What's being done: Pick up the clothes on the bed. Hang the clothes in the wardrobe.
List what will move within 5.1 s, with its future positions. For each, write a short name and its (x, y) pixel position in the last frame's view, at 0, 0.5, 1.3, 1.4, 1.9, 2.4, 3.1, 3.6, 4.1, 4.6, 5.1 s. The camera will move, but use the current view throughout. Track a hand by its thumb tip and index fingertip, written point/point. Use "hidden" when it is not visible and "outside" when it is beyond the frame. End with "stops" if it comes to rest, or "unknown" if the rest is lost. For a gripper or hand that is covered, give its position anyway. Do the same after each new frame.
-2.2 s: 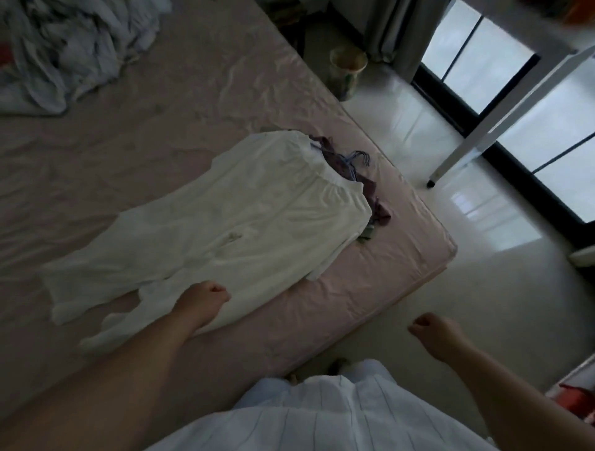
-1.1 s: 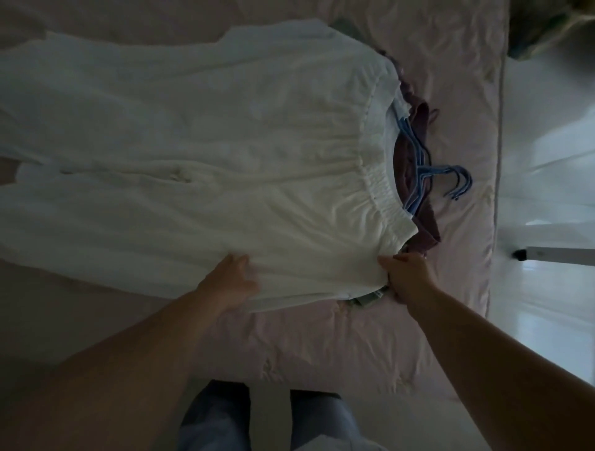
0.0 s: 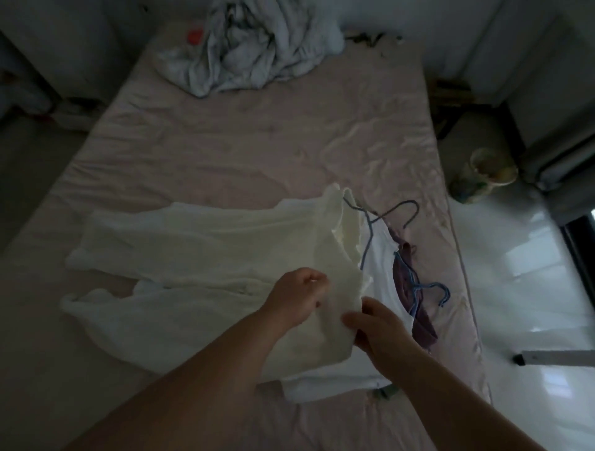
cream trousers on a hanger: (251, 274) (160, 328) outside outside outside outside outside outside outside outside outside
left hand: (329, 278)/(329, 279) (161, 233)/(169, 247) unknown
right hand: (342, 320)/(338, 312) (84, 382)/(128, 378) unknown

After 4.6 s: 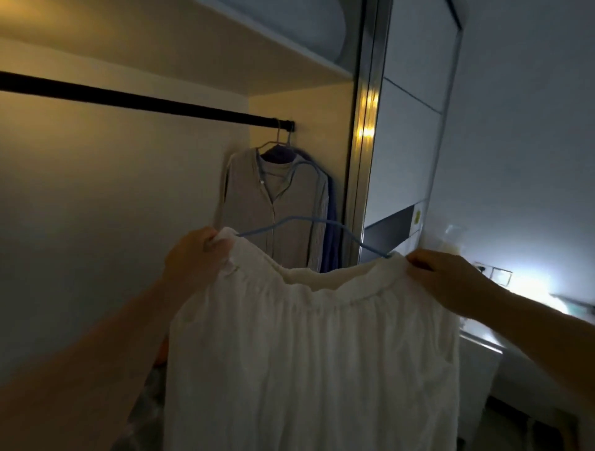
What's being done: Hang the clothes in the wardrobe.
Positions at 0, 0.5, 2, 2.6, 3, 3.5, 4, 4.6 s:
cream trousers on a hanger: (316, 367) (295, 294) (279, 233) (283, 236) (288, 231) (290, 247) (290, 257) (278, 247)
left hand: (228, 238)/(222, 253) (234, 198)/(226, 213) (217, 154)/(215, 158) (226, 157)/(227, 160) (238, 157)/(237, 163) (235, 159)/(228, 163) (235, 258)/(232, 264) (205, 279)/(204, 285)
right hand: (406, 262)/(400, 273) (349, 203)/(350, 210) (296, 155)/(302, 165) (299, 160)/(302, 168) (304, 163)/(306, 171) (302, 175)/(304, 175) (288, 272)/(300, 272) (258, 298)/(262, 307)

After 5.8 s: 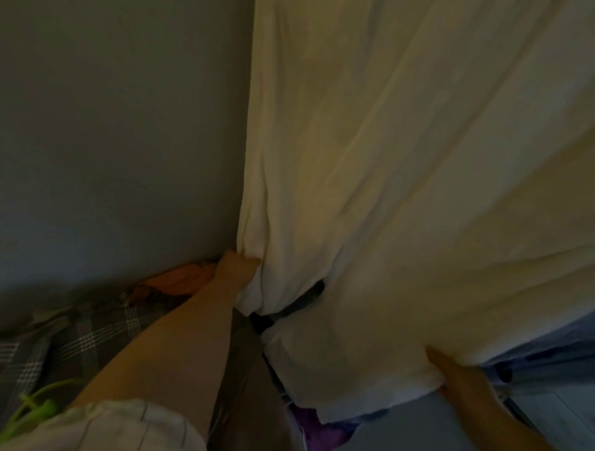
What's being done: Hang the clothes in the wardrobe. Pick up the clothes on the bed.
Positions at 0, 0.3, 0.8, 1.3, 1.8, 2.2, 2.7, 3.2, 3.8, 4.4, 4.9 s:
cream trousers on a hanger: (409, 186) (404, 199) (346, 272) stops
left hand: (260, 256)/(243, 258) (251, 305)/(240, 299) outside outside outside outside unknown
right hand: (416, 336)/(429, 350) (415, 353)/(422, 364) outside outside outside unknown

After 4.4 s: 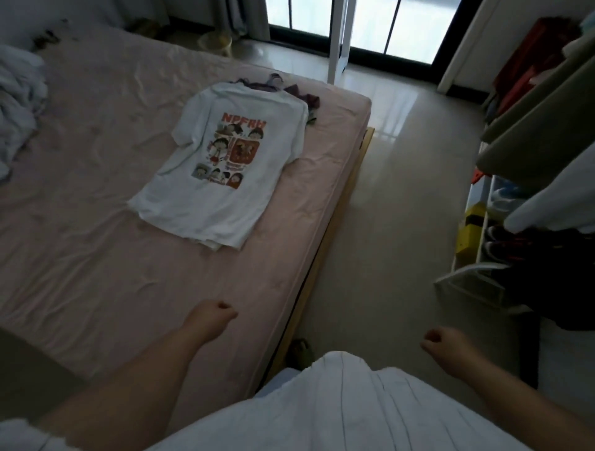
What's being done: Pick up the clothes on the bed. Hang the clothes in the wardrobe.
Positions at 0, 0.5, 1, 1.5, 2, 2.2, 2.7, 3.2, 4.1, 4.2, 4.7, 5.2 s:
white cartoon-print T-shirt on a blue hanger: (231, 158) (231, 158) (231, 158) (231, 158) (231, 158) (230, 158) (237, 155) (225, 111) (161, 247) (156, 285) outside outside
left hand: (235, 313)/(234, 316) (267, 245)/(273, 246) (277, 186)/(277, 193) (262, 145)/(262, 154) (276, 133)/(270, 142) (283, 131)/(273, 141) (280, 125)/(273, 136) (242, 40)/(242, 50) (66, 200)/(115, 218) outside/(51, 317) unknown
right hand: (420, 342)/(425, 349) (392, 193)/(395, 196) (350, 124)/(354, 128) (312, 90)/(314, 93) (294, 96)/(295, 97) (293, 99)/(295, 99) (289, 97)/(291, 94) (261, 70)/(258, 72) (21, 65)/outside outside unknown

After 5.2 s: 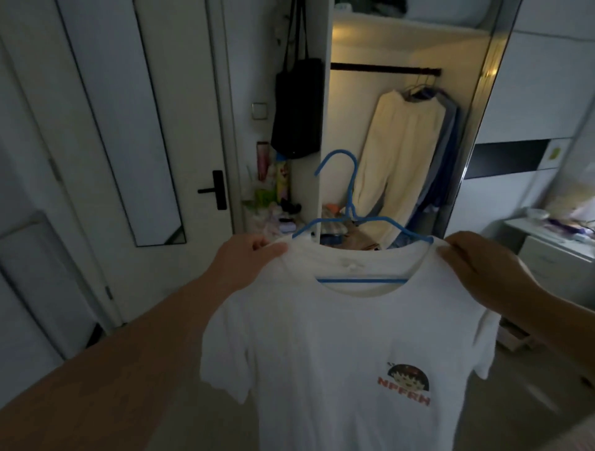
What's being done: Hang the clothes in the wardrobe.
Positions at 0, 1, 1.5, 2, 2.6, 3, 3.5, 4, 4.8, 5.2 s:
white cartoon-print T-shirt on a blue hanger: (349, 358) (378, 231) (407, 204) (414, 178) (409, 157) (401, 138) (397, 125) (398, 126) (401, 124) (399, 130)
left hand: (284, 240)/(266, 260) (343, 157)/(338, 162) (381, 137)/(378, 139) (389, 125)/(389, 127) (387, 111)/(382, 115) (375, 101)/(372, 102) (373, 90)/(372, 90) (375, 97)/(374, 96) stops
right hand: (441, 244)/(442, 249) (431, 159)/(430, 166) (454, 142)/(456, 149) (462, 130)/(462, 136) (447, 115)/(447, 121) (432, 105)/(431, 110) (426, 95)/(428, 100) (423, 100)/(422, 105) (427, 101)/(427, 107) (427, 103)/(427, 108)

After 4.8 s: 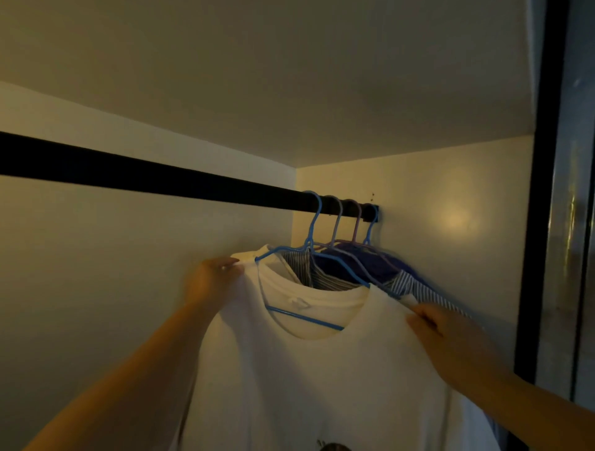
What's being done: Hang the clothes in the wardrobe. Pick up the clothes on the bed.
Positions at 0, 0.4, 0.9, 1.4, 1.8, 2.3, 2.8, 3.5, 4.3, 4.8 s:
white cartoon-print T-shirt on a blue hanger: (321, 381) (317, 423) outside outside outside outside hidden hidden hidden hidden
left hand: (237, 266)/(237, 261) (233, 267)/(229, 260) (228, 392)/(222, 377) unknown
right hand: (409, 308)/(411, 326) (411, 317)/(414, 334) (440, 418)/(451, 413) outside unknown

